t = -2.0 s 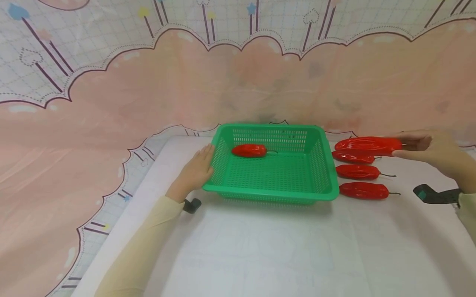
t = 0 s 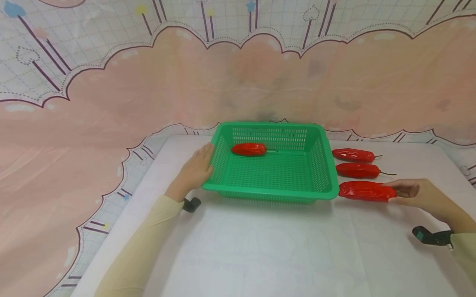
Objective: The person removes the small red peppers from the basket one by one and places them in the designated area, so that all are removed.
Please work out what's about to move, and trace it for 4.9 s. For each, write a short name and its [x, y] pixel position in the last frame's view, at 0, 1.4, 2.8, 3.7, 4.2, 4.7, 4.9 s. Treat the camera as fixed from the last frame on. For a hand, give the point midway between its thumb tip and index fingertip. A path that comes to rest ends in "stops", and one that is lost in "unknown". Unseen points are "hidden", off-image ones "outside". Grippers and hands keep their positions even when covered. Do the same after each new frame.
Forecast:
red pepper: [368, 191] [368, 206] [368, 206] [365, 211] stops
right hand: [379, 193] [378, 208] [377, 207] [381, 192] [375, 168] [361, 148] [352, 142]

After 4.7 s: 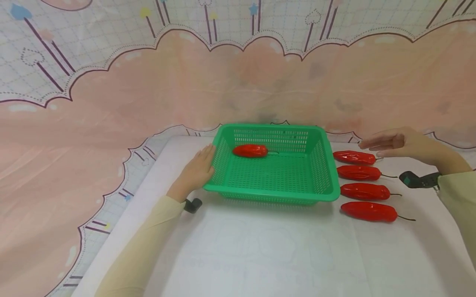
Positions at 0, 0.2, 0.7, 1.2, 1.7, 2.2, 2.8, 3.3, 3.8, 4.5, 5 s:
right hand: [362, 150] [354, 144] [328, 136] [305, 134] [291, 132] [278, 134] [266, 138] [261, 137] [257, 140] [257, 142] [256, 148]

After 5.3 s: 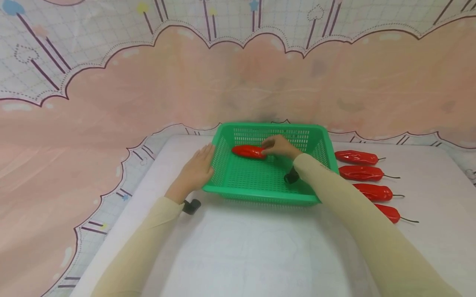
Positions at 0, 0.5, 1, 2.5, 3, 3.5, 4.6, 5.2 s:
red pepper: [250, 152] [250, 152] [249, 153] [251, 154] [253, 152] [253, 146] [261, 144] [275, 151]
right hand: [256, 149] [257, 151] [256, 152] [258, 153] [260, 150] [261, 145] [270, 142] [286, 148]

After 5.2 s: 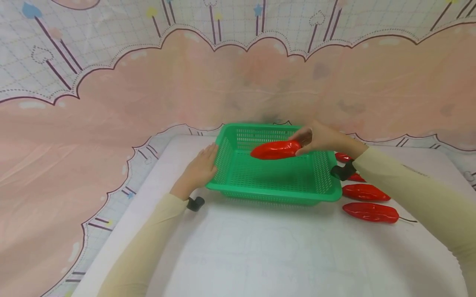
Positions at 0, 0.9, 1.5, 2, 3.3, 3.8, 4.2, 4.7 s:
red pepper: [277, 150] [313, 159] [341, 174] [357, 187] [376, 213] [376, 224] [377, 233] [377, 239]
right hand: [287, 148] [328, 159] [356, 175] [371, 188] [390, 214] [389, 225] [389, 231] [388, 236]

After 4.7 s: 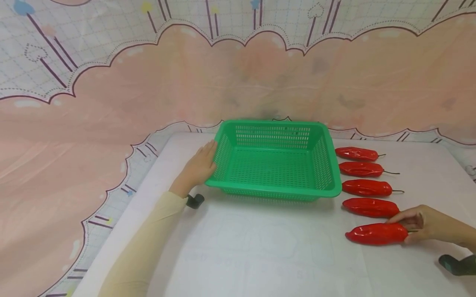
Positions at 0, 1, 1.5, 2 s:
right hand: [388, 232] [389, 225] [382, 196] unknown

